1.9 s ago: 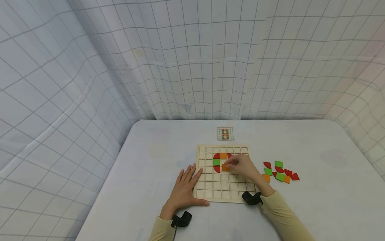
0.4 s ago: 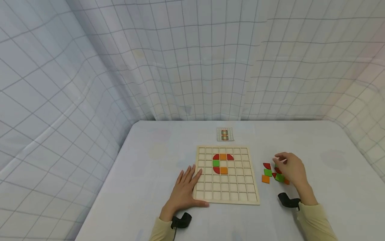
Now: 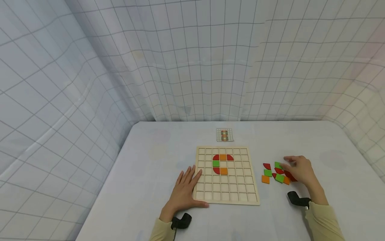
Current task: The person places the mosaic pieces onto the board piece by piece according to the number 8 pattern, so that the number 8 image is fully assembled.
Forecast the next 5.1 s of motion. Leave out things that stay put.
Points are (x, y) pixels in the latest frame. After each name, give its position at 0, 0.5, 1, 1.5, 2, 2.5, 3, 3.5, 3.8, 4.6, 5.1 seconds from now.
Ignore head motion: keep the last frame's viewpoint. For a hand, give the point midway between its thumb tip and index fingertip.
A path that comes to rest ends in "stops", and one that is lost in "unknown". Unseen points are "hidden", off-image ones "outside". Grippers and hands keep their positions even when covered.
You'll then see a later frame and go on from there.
green square tile: (278, 165) (279, 164) (278, 164) (278, 164) (250, 159) (232, 164) stops
right hand: (276, 163) (275, 165) (273, 165) (272, 164) (245, 158) (226, 161) (225, 163) (242, 160) (260, 164) (271, 171) (271, 170)

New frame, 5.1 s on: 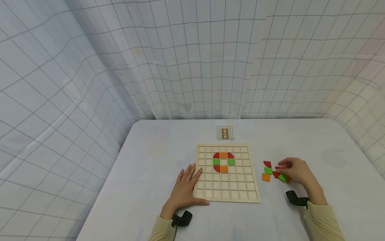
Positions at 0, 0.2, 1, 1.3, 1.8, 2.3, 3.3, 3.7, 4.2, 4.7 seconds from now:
red quarter-circle tile: (276, 174) (276, 174) (276, 174) (276, 174) (276, 174) (278, 170) (234, 167) stops
red quarter-circle tile: (279, 168) (279, 168) (283, 174) stops
right hand: (271, 169) (271, 170) (276, 175) (275, 175) (269, 174) (268, 173) (229, 165) (227, 167) (227, 168) (242, 161)

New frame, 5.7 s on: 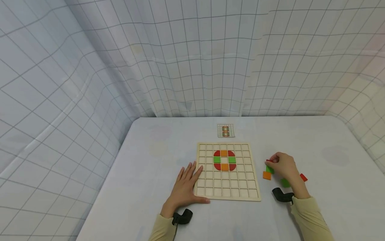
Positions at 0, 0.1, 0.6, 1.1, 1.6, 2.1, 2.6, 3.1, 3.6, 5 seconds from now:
red quarter-circle tile: (270, 161) (271, 161) (274, 159) (240, 164) (218, 173) stops
right hand: (262, 163) (263, 163) (265, 161) (234, 164) (212, 171) (212, 174) (213, 174) (236, 170) (260, 177) (257, 173)

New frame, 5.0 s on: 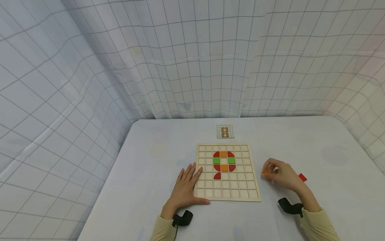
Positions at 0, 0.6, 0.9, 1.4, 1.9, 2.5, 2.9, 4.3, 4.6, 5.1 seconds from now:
orange square tile: (265, 173) (248, 170) (235, 174) (227, 175) stops
red quarter-circle tile: (286, 172) (286, 172) (286, 172) (286, 172) (286, 172) (286, 172) (286, 172) (284, 171) (274, 166) (243, 168)
right hand: (256, 173) (240, 172) (229, 175) (222, 175) (220, 175) (219, 176) (228, 172) (277, 174) (268, 167) (235, 168)

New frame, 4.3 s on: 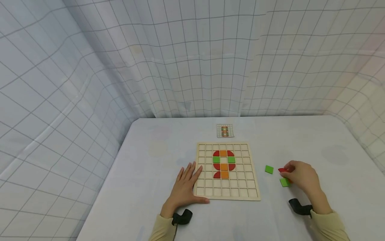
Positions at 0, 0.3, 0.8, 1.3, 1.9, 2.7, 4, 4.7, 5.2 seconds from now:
red quarter-circle tile: (283, 170) (274, 165) (242, 167) (233, 173) stops
green square tile: (269, 169) (269, 169) (269, 169) (269, 169) (269, 169) (269, 169) (270, 168) (260, 171) (231, 178)
right hand: (277, 173) (267, 166) (235, 167) (227, 173) (226, 175) (227, 176) (261, 170) (252, 170) (227, 178)

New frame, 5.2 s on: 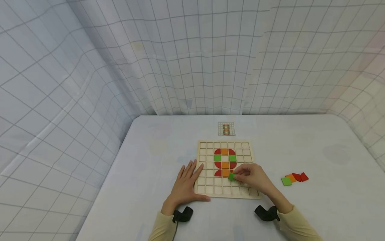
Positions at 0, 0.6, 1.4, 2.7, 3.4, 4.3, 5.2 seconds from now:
green square tile: (232, 177) (218, 181) stops
red quarter-circle tile: (297, 177) (297, 177) (297, 177) (297, 176) (295, 172) (242, 183) (218, 189)
right hand: (227, 176) (213, 179) (213, 182) (289, 176) (287, 175) (236, 184) (211, 189)

